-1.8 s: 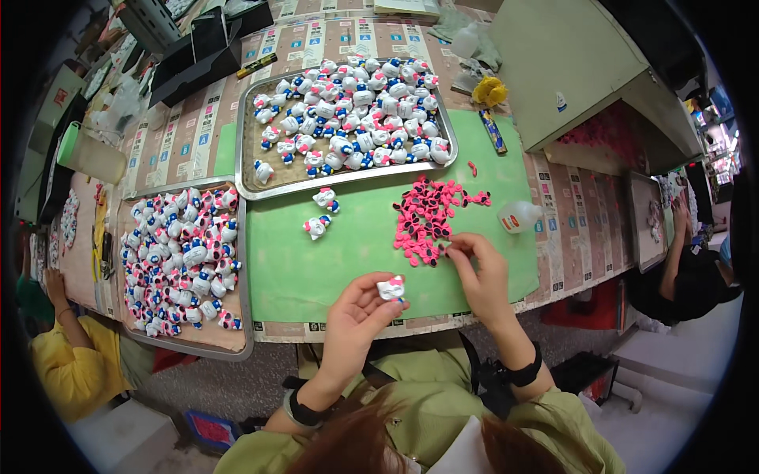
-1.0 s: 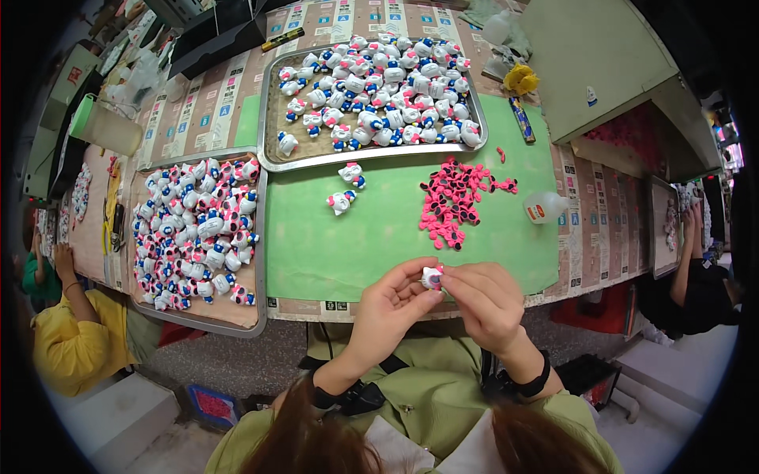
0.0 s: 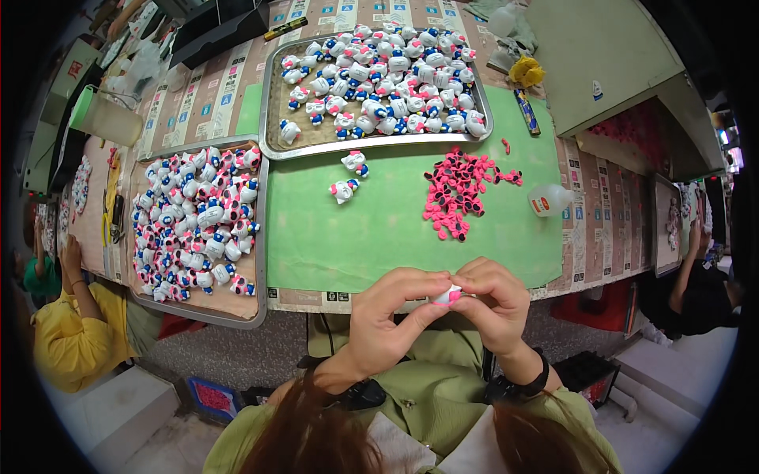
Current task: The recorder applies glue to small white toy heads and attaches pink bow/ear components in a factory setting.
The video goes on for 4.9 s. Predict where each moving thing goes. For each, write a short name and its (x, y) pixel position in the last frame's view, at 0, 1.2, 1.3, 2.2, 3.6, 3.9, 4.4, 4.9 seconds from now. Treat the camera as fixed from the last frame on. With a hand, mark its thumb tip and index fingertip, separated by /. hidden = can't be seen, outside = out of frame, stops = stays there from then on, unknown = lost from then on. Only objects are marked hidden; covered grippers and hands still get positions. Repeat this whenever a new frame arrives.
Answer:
translucent glue bottle: (549, 201) (549, 201) (549, 201) (549, 201) (508, 292) (517, 291) (518, 287) (551, 207)
white cat figurine: (446, 295) (436, 282) (434, 280) hidden hidden hidden hidden hidden
white cat figurine: (344, 190) (344, 190) (344, 190) (352, 192) (422, 259) (418, 257) (417, 257) (399, 250)
pink toy sunglasses: (453, 296) (430, 276) (430, 272) hidden hidden hidden hidden hidden
left hand: (441, 305)/(445, 283) (425, 282)/(442, 260) (423, 279)/(440, 259) (355, 205)/(342, 182) (418, 272)/(419, 244) (414, 270)/(415, 242) (411, 268)/(415, 240) (394, 262)/(395, 237)
right hand: (448, 303)/(455, 283) (441, 297)/(445, 272) (439, 294)/(444, 269) (555, 208)/(589, 189) (482, 316)/(518, 276) (492, 313)/(525, 276) (492, 307)/(526, 273) (548, 212)/(569, 203)

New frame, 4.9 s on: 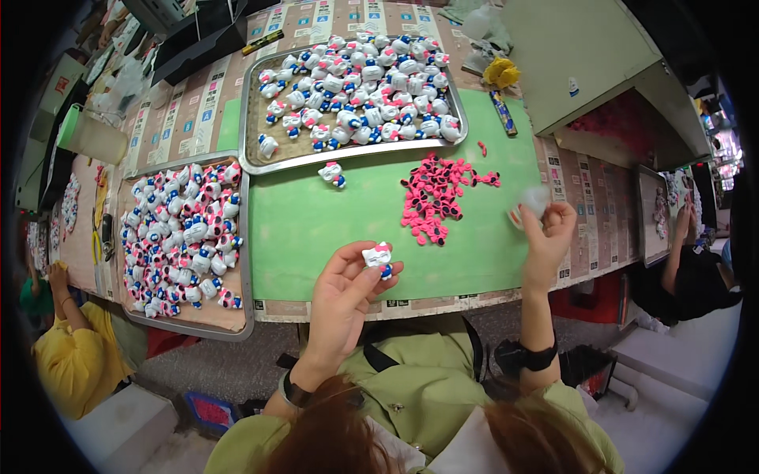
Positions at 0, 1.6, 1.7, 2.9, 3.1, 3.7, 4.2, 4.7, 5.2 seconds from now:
white cat figurine: (378, 257) (421, 287) (420, 289) (407, 280) (373, 263) hidden hidden hidden hidden
handful of white cat figurines: hidden hidden hidden hidden hidden (327, 97) (340, 90) (348, 143) (340, 193)
pink toy sunglasses: hidden (428, 288) (428, 290) (405, 273) (383, 264) hidden hidden hidden hidden
left hand: (374, 270)/(374, 245) (416, 300)/(417, 276) (416, 302)/(417, 280) (400, 277)/(415, 257) (379, 273)/(377, 248) (362, 48)/(346, 30) (371, 93)/(355, 77) (381, 144)/(367, 114) (364, 228)/(369, 183)
right hand: (528, 212)/(549, 202) (431, 294)/(428, 272) (431, 297)/(428, 274) (411, 297)/(417, 269) (401, 302)/(409, 256) (360, 261)/(355, 215) (374, 187)/(359, 184) (391, 159)/(362, 165) (402, 218)/(392, 192)

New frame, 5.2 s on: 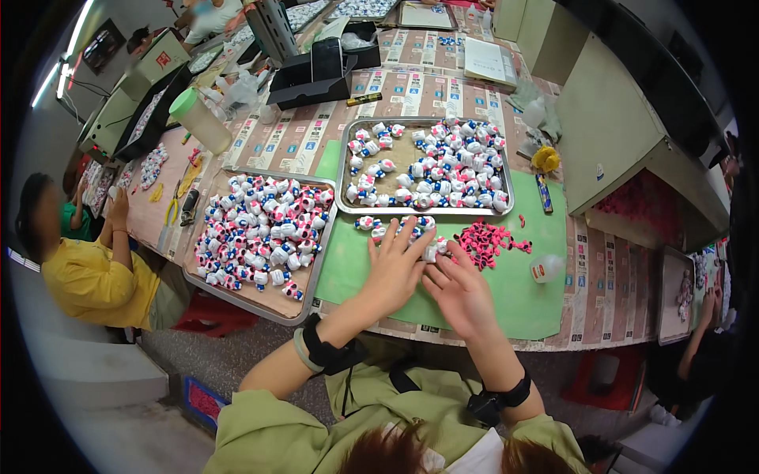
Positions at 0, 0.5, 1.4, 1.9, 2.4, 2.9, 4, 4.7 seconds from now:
translucent glue bottle: (547, 269) (547, 269) (518, 265) (505, 290) (505, 316) (500, 324) (507, 319) (544, 269)
white cat figurine: hidden hidden hidden (419, 281) (433, 293) (435, 296) (433, 297) (418, 286)
left hand: (418, 266)/(430, 231) (428, 277)/(437, 260) (456, 280)/(460, 255) (421, 294)/(418, 263) (435, 307)/(435, 280) (436, 314)/(437, 284) (432, 313)/(435, 284) (420, 300)/(417, 275)
right hand: (449, 260)/(446, 242) (548, 281)/(583, 264) (515, 271)/(519, 254) (506, 302)/(509, 277) (489, 329)/(517, 303) (479, 342)/(513, 311) (489, 335)/(519, 311) (530, 290)/(551, 283)

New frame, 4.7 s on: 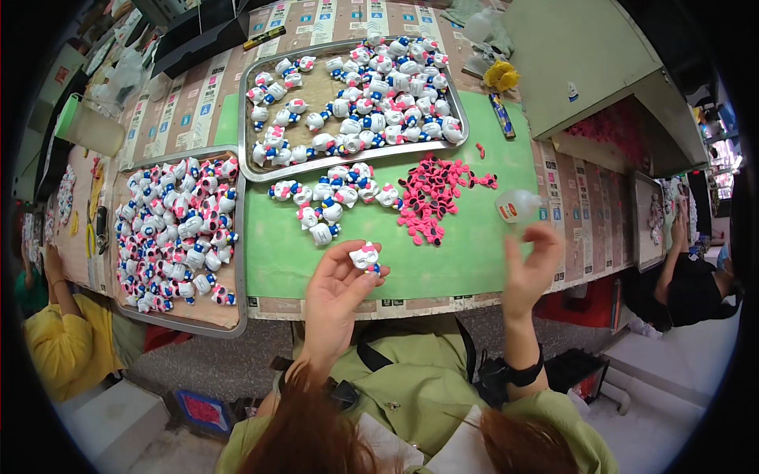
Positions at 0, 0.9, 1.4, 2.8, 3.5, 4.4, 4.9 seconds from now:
white cat figurine: (365, 257) (403, 266) (403, 268) (413, 282) (406, 267) (428, 268) (427, 272)
pink toy sunglasses: hidden (432, 252) (407, 269) (410, 291) (411, 270) (432, 271) (433, 276)
left hand: (373, 276)/(362, 243) (405, 283)/(403, 251) (406, 286)/(404, 253) (407, 299)/(411, 266) (405, 276)/(406, 250) (432, 285)/(433, 258) (429, 287)/(429, 257)
right hand: (505, 235)/(529, 225) (441, 262)/(441, 247) (432, 287)/(414, 268) (427, 295)/(427, 271) (420, 277)/(418, 262) (439, 277)/(437, 269) (440, 281)/(439, 272)

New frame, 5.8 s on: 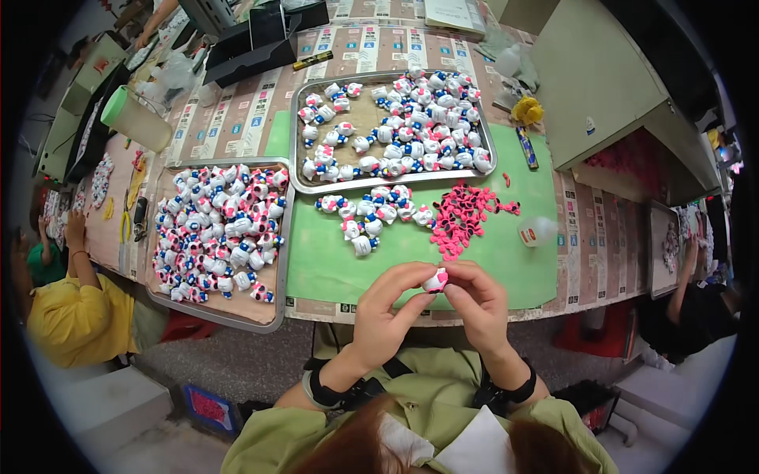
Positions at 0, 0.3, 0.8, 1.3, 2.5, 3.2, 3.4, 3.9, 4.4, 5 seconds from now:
translucent glue bottle: (537, 232) (537, 232) (537, 232) (537, 232) (535, 231) (544, 255) (505, 274) (500, 286) (513, 305) (501, 303)
white cat figurine: (435, 281) (438, 281) (442, 304) (296, 242) hidden hidden hidden hidden hidden hidden
white cat figurine: (364, 244) (364, 244) (364, 244) (364, 244) (362, 252) (382, 251) (402, 264) (418, 266) (421, 276) (423, 279)
left hand: (428, 296)/(433, 269) (428, 298)/(433, 271) (423, 290)/(437, 283) (306, 248)/(297, 233) (366, 262)/(359, 245) (368, 260)/(380, 240) (392, 267)/(402, 248) (413, 282)/(412, 251) (422, 293)/(421, 262) (424, 298)/(423, 265)
right hand: (447, 291)/(445, 264) (444, 300)/(448, 266) (431, 316)/(444, 285) (451, 295)/(466, 266) (521, 237)/(540, 213) (533, 256)/(537, 232) (501, 281)/(499, 252) (490, 304)/(507, 278) (496, 330)/(527, 290) (485, 324)/(514, 291)

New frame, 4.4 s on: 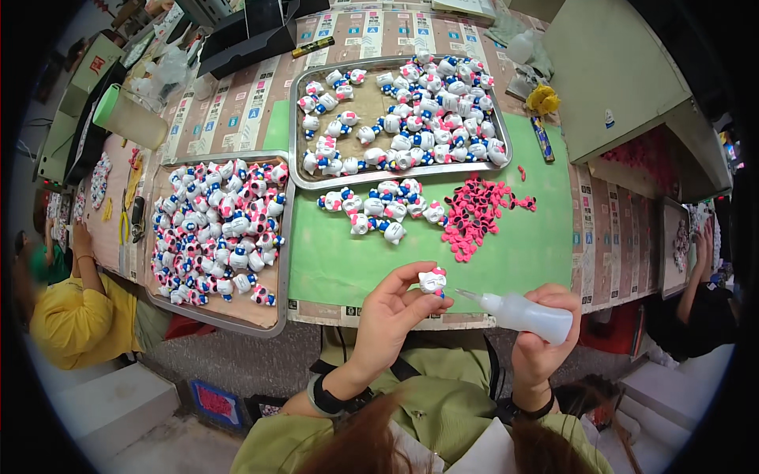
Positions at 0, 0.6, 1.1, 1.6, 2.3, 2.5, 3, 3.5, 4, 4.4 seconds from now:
translucent glue bottle: (531, 318) (518, 314) (530, 311) (548, 296) (559, 238) stops
white cat figurine: (433, 282) (435, 285) (434, 283) (426, 280) (420, 279) (449, 287) (462, 291) (453, 287) (458, 295) (464, 315)
pink toy sunglasses: hidden hidden hidden hidden (488, 230) (488, 246) (469, 268) (459, 286) (460, 302) (468, 319)
left hand: (434, 299)/(433, 265) (435, 304)/(434, 268) (431, 299)/(434, 265) (425, 297)/(423, 263) (421, 293)/(420, 262) (447, 301)/(451, 272) (460, 306)/(466, 277) (453, 301)/(456, 271) (455, 309)/(458, 279) (459, 327)/(464, 303)
right hand: (512, 343)/(545, 299) (500, 335)/(532, 299) (510, 331)/(543, 297) (541, 308)/(556, 287) (499, 236)/(502, 228) (496, 254)/(497, 247) (478, 280)/(478, 266) (478, 303)/(473, 286) (467, 308)/(468, 285) (467, 321)/(472, 307)

